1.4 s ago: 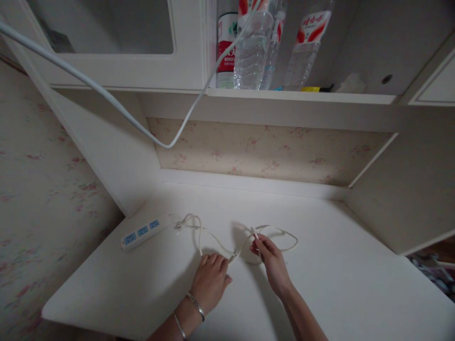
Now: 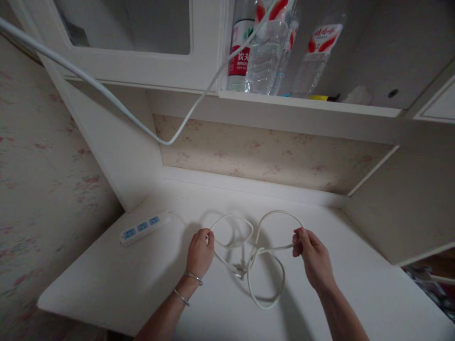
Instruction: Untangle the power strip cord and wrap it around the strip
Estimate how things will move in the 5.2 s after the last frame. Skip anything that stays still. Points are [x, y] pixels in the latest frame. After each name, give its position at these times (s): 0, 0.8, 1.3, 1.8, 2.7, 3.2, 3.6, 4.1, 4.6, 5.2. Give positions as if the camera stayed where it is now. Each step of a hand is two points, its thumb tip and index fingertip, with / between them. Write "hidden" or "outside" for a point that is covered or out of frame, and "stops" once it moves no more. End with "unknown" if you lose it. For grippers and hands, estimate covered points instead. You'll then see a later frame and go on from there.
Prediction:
left hand: [211, 233]/[213, 234] [246, 261]/[248, 251] [242, 250]/[246, 257] [213, 241]/[218, 242] [236, 258]/[241, 245] [234, 276]/[247, 266] [221, 260]/[225, 265] [199, 245]/[197, 257] [215, 273]/[218, 279] [247, 287]/[243, 285]
right hand: [301, 231]/[292, 236] [293, 235]/[291, 234] [331, 209]/[315, 205] unknown

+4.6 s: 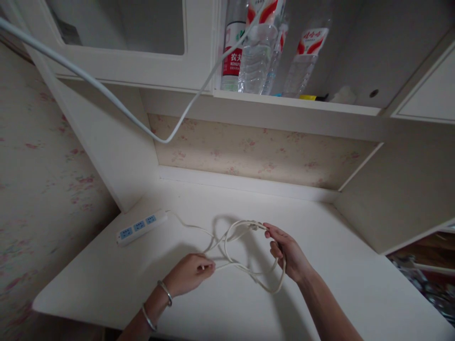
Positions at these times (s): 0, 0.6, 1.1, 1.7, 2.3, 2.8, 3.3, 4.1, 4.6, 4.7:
left hand: [213, 266]/[215, 273] [244, 279]/[240, 278] [244, 268]/[244, 266] [229, 235]/[226, 235] [198, 226]/[202, 230] [208, 242]/[214, 243] [268, 292]/[270, 273] [210, 238]/[212, 233] [200, 213]/[199, 213] [196, 208]/[195, 208]
right hand: [270, 230]/[265, 225] [267, 227]/[263, 221] [303, 223]/[300, 217] [267, 238]/[266, 238] [251, 227]/[246, 227] [256, 239]/[262, 218] [321, 232]/[317, 254] [430, 187]/[443, 207] [418, 202]/[429, 223] [406, 208]/[415, 230]

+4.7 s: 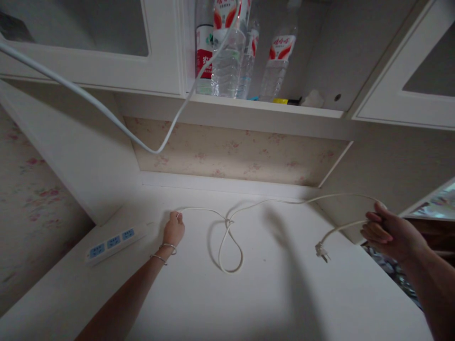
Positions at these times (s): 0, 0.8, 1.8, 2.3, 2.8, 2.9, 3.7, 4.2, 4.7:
white power strip with cord: [115, 242] [117, 243] [122, 240] [117, 241] [112, 242] [112, 241] [122, 241] [164, 245] [156, 254]
left hand: [180, 215]/[179, 215] [187, 222]/[183, 216] [248, 264]/[253, 257] [221, 296]/[233, 281] [217, 263]/[227, 257] [198, 251]/[206, 244] [126, 255]/[119, 244] [171, 262]/[167, 228] [163, 264]/[181, 241]
right hand: [372, 202]/[379, 222] [353, 220]/[358, 239] unknown

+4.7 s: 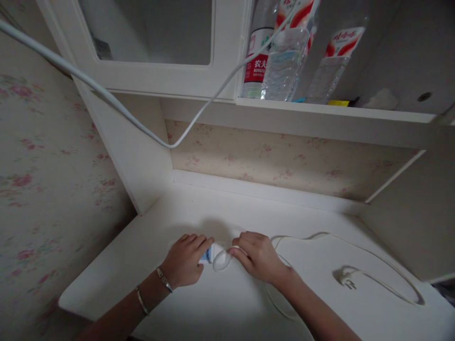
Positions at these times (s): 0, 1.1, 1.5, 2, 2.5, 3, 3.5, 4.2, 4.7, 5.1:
white power strip with cord: [201, 253] [211, 250] [223, 286] [232, 300] [210, 244] [228, 277] [238, 303] [226, 266] outside [234, 291]
left hand: [199, 262]/[215, 242] [214, 256]/[222, 230] [226, 298]/[239, 271] outside/[255, 284] [218, 254]/[218, 220] [230, 287]/[243, 267] [246, 329]/[258, 285] [226, 274]/[234, 256] outside/[258, 322] [237, 304]/[241, 273]
right hand: [232, 252]/[234, 250] [234, 266]/[241, 273] [240, 257]/[251, 269] [236, 230]/[235, 259] [243, 259]/[245, 283] [247, 259]/[257, 271] [249, 236]/[248, 260] [243, 280]/[254, 285] [245, 238]/[248, 263] unknown

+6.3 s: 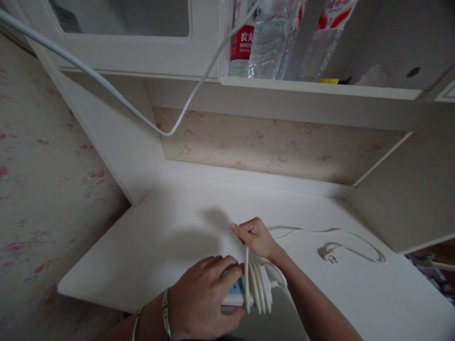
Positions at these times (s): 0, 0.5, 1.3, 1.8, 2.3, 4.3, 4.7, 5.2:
white power strip with cord: [229, 287] [231, 287] [229, 276] [229, 274] [217, 221] [241, 271] [232, 232] [242, 269]
left hand: [242, 313]/[246, 280] [251, 321]/[247, 279] [224, 291]/[237, 269] [226, 290]/[239, 262] [219, 227]/[222, 213] [236, 293]/[249, 261] [229, 248]/[234, 225] [235, 279]/[247, 260]
right hand: [231, 227]/[249, 245] [232, 222]/[248, 242] [239, 228]/[241, 250] [242, 223]/[242, 246] [237, 247]/[244, 256] [242, 228]/[244, 251] [245, 252]/[247, 272] [248, 234]/[258, 245]

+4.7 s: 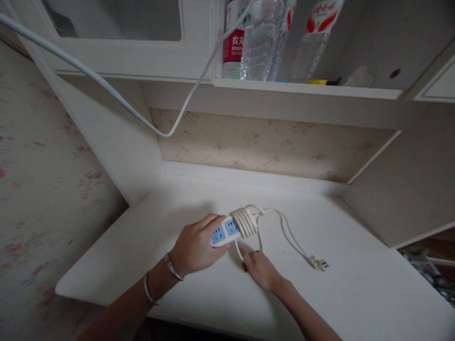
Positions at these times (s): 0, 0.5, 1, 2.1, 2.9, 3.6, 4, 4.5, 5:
white power strip with cord: [228, 229] [238, 264] [242, 258] [246, 260] [238, 232] [244, 241] [256, 274] [252, 268] [224, 219]
left hand: [225, 244]/[230, 222] [231, 274]/[243, 256] [238, 278]/[247, 245] [240, 272]/[250, 255] [234, 246]/[236, 232] [237, 253]/[241, 247] [247, 291]/[251, 279] [247, 298]/[247, 267] [221, 232]/[223, 222]
right hand: [241, 248]/[243, 268] [244, 230]/[253, 241] unknown

